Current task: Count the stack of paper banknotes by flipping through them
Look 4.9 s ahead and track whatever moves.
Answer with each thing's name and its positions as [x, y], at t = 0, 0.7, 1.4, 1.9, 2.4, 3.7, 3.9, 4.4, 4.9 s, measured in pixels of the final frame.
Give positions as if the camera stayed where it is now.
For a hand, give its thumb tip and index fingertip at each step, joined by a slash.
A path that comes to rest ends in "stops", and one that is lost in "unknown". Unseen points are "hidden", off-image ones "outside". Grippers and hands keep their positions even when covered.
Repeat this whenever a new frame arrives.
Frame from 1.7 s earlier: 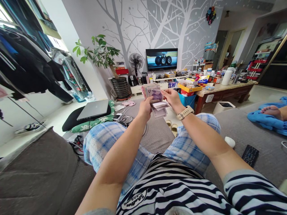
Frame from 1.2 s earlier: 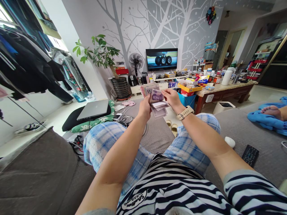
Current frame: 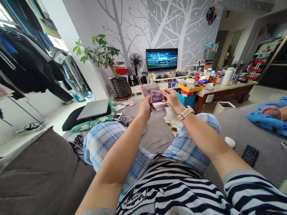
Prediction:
stack of paper banknotes: [155, 98] [154, 98] [159, 97] [158, 95] [158, 95] [155, 104] stops
right hand: [161, 92]/[163, 96] [160, 91]/[161, 96] [159, 96]/[158, 92] [159, 93]/[157, 88] [159, 94]/[157, 89] [155, 110]/[155, 98] [155, 106]/[156, 96] [156, 101]/[160, 97] [158, 98]/[162, 101]

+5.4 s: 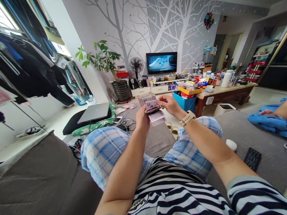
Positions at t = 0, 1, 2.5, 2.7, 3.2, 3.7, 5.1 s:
right hand: [157, 102]/[159, 104] [156, 111]/[159, 103] [158, 105]/[159, 106] stops

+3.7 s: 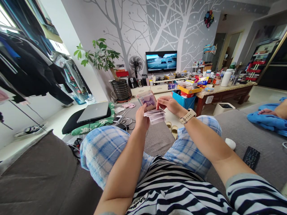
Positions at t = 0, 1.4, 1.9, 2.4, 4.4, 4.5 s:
right hand: [157, 100]/[159, 108] [157, 102]/[159, 103] [158, 102]/[159, 103] [157, 102]/[160, 105] [190, 120]/[186, 133] [164, 99]/[169, 106]

